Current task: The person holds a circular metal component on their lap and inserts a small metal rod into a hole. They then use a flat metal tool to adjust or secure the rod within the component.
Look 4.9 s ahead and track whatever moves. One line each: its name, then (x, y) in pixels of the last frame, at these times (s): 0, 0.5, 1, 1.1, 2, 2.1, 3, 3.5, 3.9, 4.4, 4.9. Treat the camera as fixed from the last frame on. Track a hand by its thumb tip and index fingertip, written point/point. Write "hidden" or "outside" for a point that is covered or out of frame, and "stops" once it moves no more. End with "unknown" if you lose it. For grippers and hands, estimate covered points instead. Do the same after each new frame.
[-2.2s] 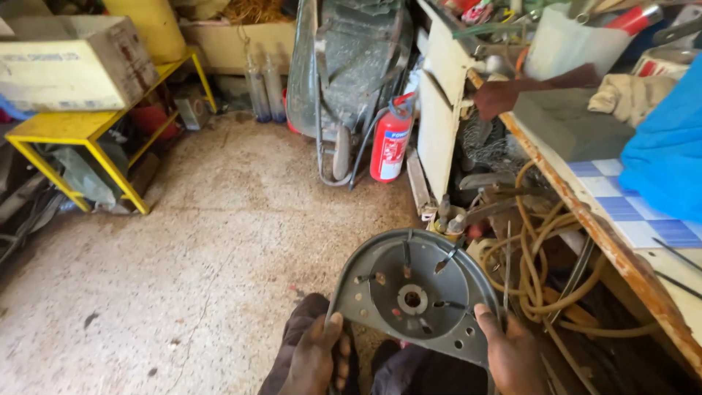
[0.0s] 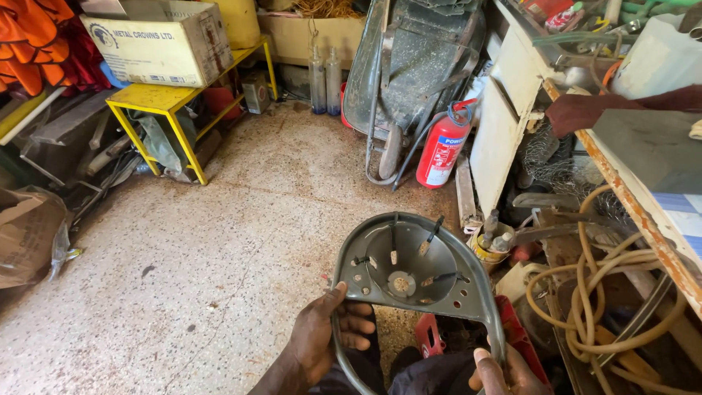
round grey metal component with loop handle: (408, 282) (410, 268) (418, 279) (425, 288) (440, 329) (441, 331) (448, 350) (455, 351) (427, 332) (407, 304) (405, 325)
thin flat metal blade: hidden hidden (479, 328) (470, 327) (397, 321) (389, 323) (637, 355) (609, 326) (693, 391) (527, 335) (520, 328)
left hand: (343, 283)/(367, 312) (367, 310)/(359, 294) (370, 304)/(372, 302) (378, 318)/(372, 301) (389, 354)/(396, 361) (390, 357)/(399, 360) (400, 359)/(404, 343) (398, 359)/(403, 351) (382, 327)/(389, 325) (366, 319)/(367, 313) (352, 288)/(344, 273)
right hand: (482, 351)/(482, 338) (475, 366)/(489, 338) (480, 370)/(503, 348) (515, 364)/(519, 358) (412, 360)/(416, 362) (412, 362)/(418, 369) (587, 347)/(571, 338) (551, 345)/(546, 334) (645, 363)/(618, 339) (500, 375)/(528, 361) (517, 369)/(512, 348)

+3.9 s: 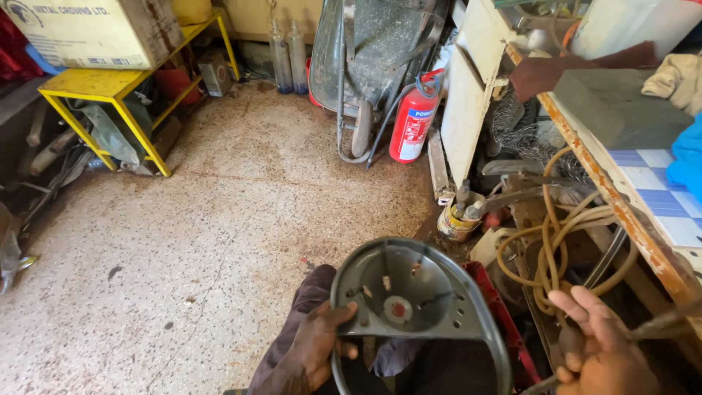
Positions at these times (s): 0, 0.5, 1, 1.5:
round grey metal component with loop handle: (401, 305) (381, 280) (379, 301) (363, 304)
thin flat metal blade: (642, 331) (496, 297) (489, 292) (481, 286)
left hand: (357, 306)/(364, 302) (341, 300)/(342, 293) (322, 271)/(314, 256) (325, 266)/(318, 279)
right hand: (601, 310)/(577, 291) (473, 337)/(498, 321) (487, 330)/(483, 311) (478, 329)/(475, 323)

